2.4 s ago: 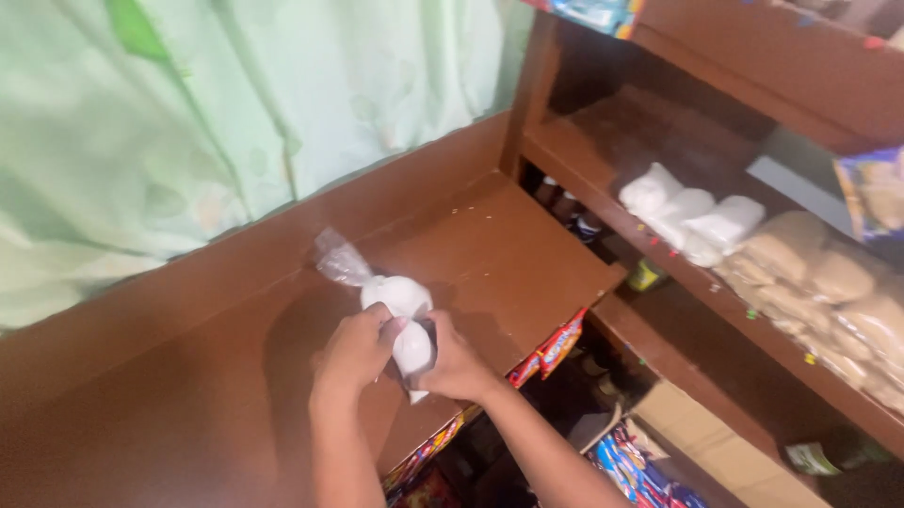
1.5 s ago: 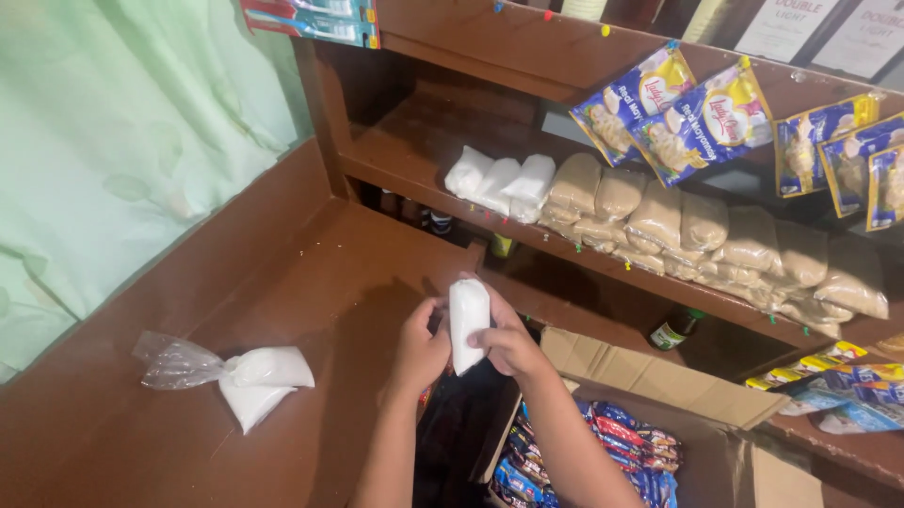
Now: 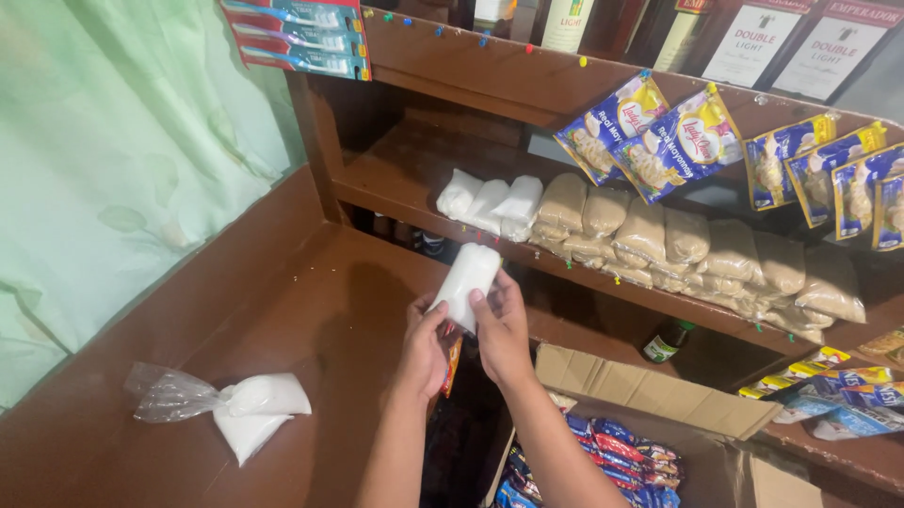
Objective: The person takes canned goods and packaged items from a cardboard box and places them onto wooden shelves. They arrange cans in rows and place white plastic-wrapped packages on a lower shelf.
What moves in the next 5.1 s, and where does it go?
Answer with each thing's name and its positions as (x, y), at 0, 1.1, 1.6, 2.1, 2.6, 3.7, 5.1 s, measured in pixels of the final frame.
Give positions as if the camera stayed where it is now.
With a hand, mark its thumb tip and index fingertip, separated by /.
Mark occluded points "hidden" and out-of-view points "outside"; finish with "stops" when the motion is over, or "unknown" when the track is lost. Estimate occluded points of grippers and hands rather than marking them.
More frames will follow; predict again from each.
white sugar packet: (468, 285) (455, 253) (476, 183) (486, 185) stops
white sugar packet: (270, 394) (270, 394) (270, 394) (270, 394) (270, 394) (270, 394) (399, 378)
left hand: (440, 305)/(437, 294) (433, 260)/(437, 260) (477, 169)/(471, 172) (480, 176)/(468, 170) (457, 177)/(452, 162) (439, 282)/(428, 242) (382, 366)/(363, 329)
right hand: (475, 291)/(486, 265) (474, 266)/(471, 256) (472, 217)/(487, 192) (499, 214)/(511, 186) (500, 218)/(511, 188) (427, 322)/(437, 290) (404, 410)/(396, 355)

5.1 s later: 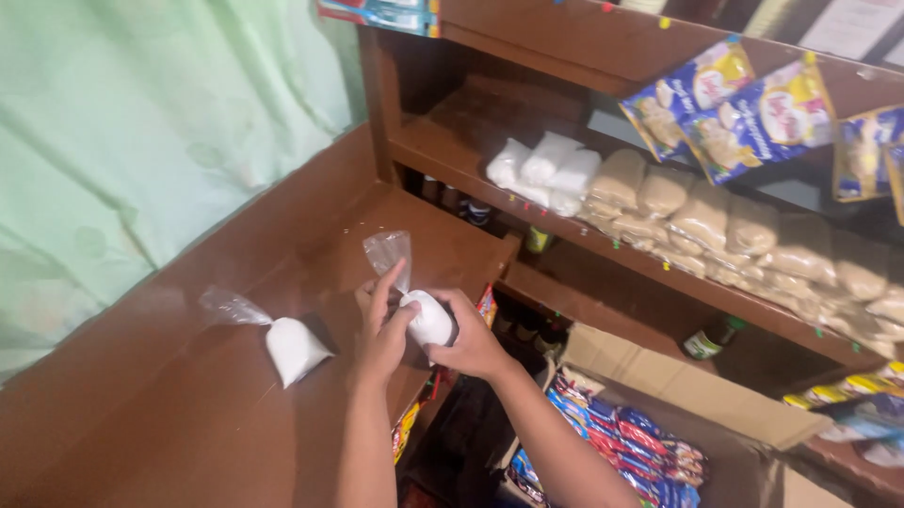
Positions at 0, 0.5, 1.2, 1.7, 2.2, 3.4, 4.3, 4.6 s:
white sugar packet: (428, 319) (486, 304) (515, 282) (509, 282) (505, 276) (523, 140) (552, 124) (523, 134)
left hand: (413, 305)/(401, 269) (483, 301)/(487, 290) (511, 314)/(507, 287) (499, 301)/(501, 282) (480, 282)/(487, 273) (516, 146)/(510, 138) (519, 162)/(504, 146) (405, 265)/(398, 251)
right hand: (428, 348)/(428, 297) (478, 327)/(491, 296) (511, 281)/(513, 266) (526, 274)/(526, 265) (533, 272)/(532, 258) (526, 134)/(547, 107) (524, 146)/(536, 120) (404, 249)/(402, 245)

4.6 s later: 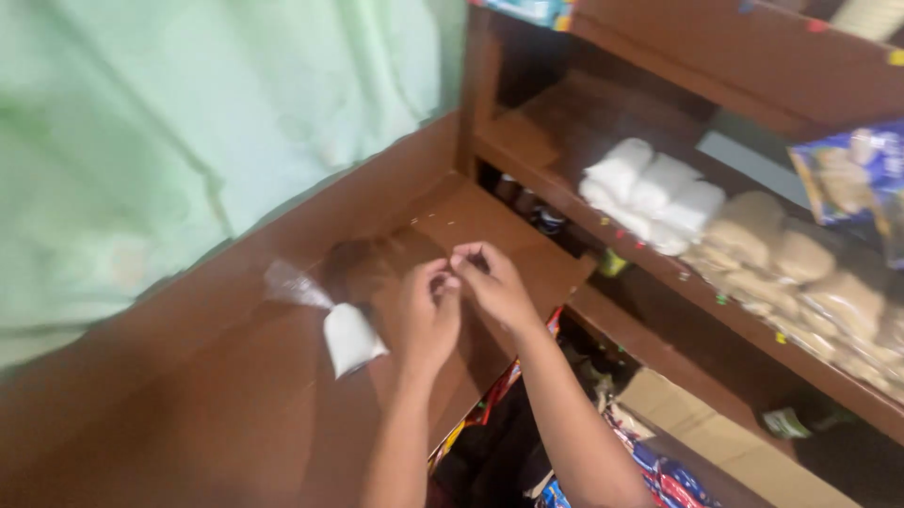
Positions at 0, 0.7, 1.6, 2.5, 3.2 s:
white sugar packet: (352, 339) (404, 320) (490, 308) (659, 196) (674, 159)
left hand: (459, 280)/(453, 263) (405, 321)/(377, 289) (503, 295)/(497, 277) (625, 177)/(623, 179) (649, 152)/(637, 142)
right hand: (458, 259)/(456, 253) (402, 290)/(402, 286) (503, 292)/(496, 280) (657, 210)/(690, 185) (658, 177)/(698, 150)

